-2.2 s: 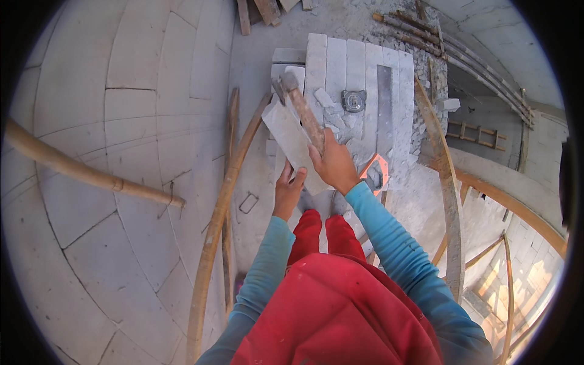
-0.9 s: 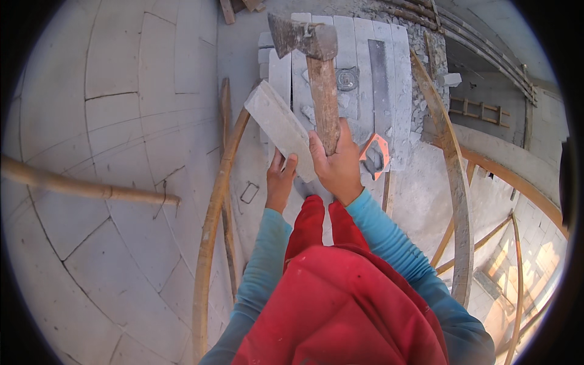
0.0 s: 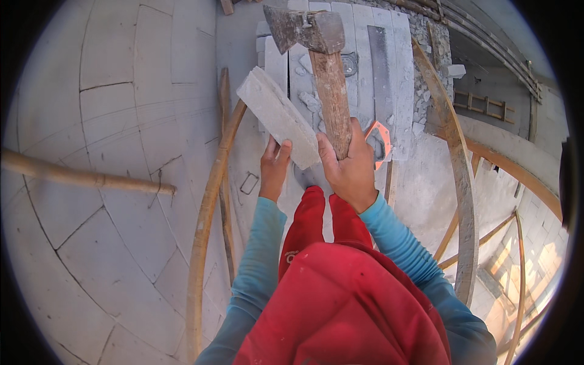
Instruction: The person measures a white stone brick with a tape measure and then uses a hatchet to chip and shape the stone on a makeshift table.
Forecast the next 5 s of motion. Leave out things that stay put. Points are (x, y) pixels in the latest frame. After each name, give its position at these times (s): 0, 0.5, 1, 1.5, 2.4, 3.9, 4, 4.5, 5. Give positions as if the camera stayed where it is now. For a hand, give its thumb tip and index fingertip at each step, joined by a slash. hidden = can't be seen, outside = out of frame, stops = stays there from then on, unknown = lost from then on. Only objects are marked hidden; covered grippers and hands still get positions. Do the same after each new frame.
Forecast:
wooden-handled hatchet: (328, 71) (339, 86) (342, 95) (350, 117) (349, 126) (331, 149) (330, 144) (333, 145) (334, 129)
right hand: (318, 140)/(334, 126) (325, 153)/(339, 139) (328, 157)/(343, 143) (337, 174)/(350, 163) (341, 180)/(354, 170) (343, 185)/(350, 174) (343, 181)/(351, 170) (346, 186)/(352, 176) (348, 180)/(353, 162)

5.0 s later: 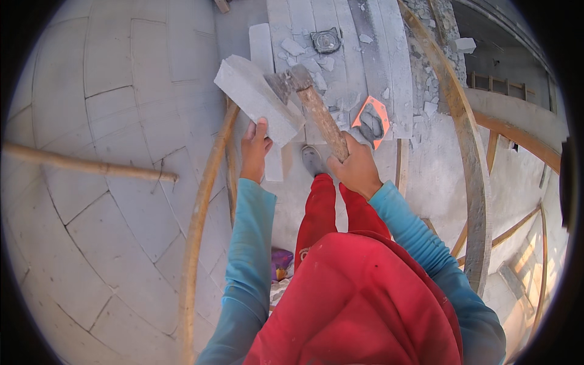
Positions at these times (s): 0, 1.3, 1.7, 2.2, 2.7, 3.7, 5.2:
wooden-handled hatchet: (314, 104) (300, 102) (311, 113) (311, 117) (315, 121) (359, 147) (330, 155)
white stone brick: (258, 99) (258, 98) (259, 99) (260, 99) (260, 98) (262, 96) (289, 115)
left hand: (262, 121)/(262, 119) (268, 116)/(270, 113) (269, 118)/(269, 115) (266, 114)/(267, 112) (264, 118)/(263, 118) (271, 107)/(221, 108) (286, 124)/(283, 112)
right hand: (333, 158)/(339, 138) (322, 151)/(328, 134) (328, 154)/(334, 140) (329, 159)/(336, 144) (335, 167)/(340, 152) (358, 194)/(364, 184) (337, 215)/(350, 198)

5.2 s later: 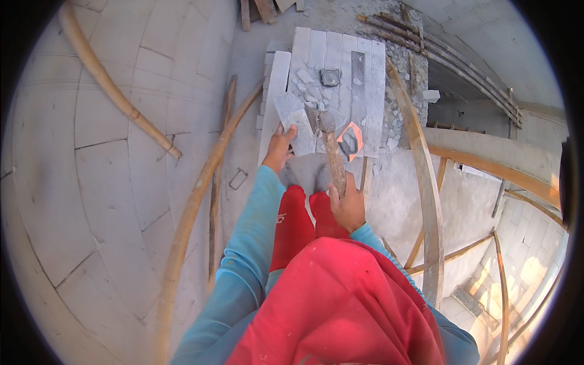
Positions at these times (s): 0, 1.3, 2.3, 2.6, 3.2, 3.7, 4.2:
wooden-handled hatchet: (331, 146) (311, 107) (313, 104) (327, 92) (311, 105) (309, 107) (315, 121)
right hand: (332, 187)/(341, 176) (315, 145)/(326, 136) (310, 141)/(325, 137) (312, 135)/(328, 131) (310, 140)/(324, 136) (312, 144)/(325, 141) (317, 160)/(330, 154)

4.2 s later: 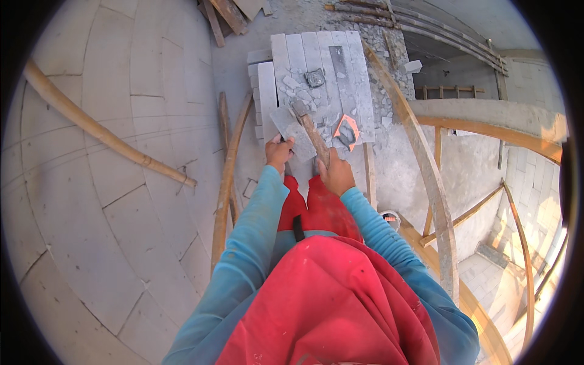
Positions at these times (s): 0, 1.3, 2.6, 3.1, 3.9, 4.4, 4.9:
wooden-handled hatchet: (309, 127) (329, 111) (324, 126) (328, 132) (319, 144) (315, 136) (313, 136)
left hand: (294, 136)/(286, 133) (284, 139)/(277, 135) stops
right hand: (319, 162)/(330, 154) (325, 154)/(334, 145) (329, 167)/(338, 157) (334, 173)/(342, 164) (325, 178)/(332, 168) (320, 170)/(328, 161) (323, 169)/(331, 160)

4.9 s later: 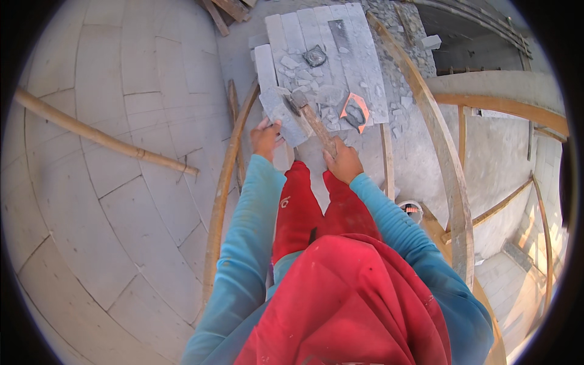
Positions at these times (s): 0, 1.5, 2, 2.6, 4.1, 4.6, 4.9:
wooden-handled hatchet: (310, 117) (300, 95) (297, 92) (298, 75) (311, 81) (310, 94) (312, 120)
right hand: (323, 154)/(332, 144) (311, 130)/(320, 119) (307, 126)/(319, 117) (308, 116)/(319, 106) (313, 127)/(326, 115) (318, 143)/(328, 127) (323, 161)/(331, 148)

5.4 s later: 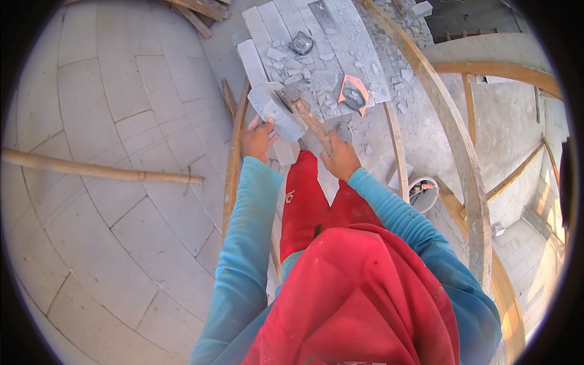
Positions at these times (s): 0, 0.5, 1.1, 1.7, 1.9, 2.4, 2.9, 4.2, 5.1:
wooden-handled hatchet: (305, 112) (306, 110) (309, 102) (320, 97) (310, 112) (318, 129) (315, 128) (335, 123) (315, 89)
right hand: (325, 152)/(330, 137) (326, 147)/(331, 132) (324, 143)/(330, 126) (321, 141)/(331, 124) (324, 147)/(331, 133) (331, 165)/(337, 154) (332, 166)/(337, 154) (329, 155)/(337, 145) (316, 138)/(325, 122)

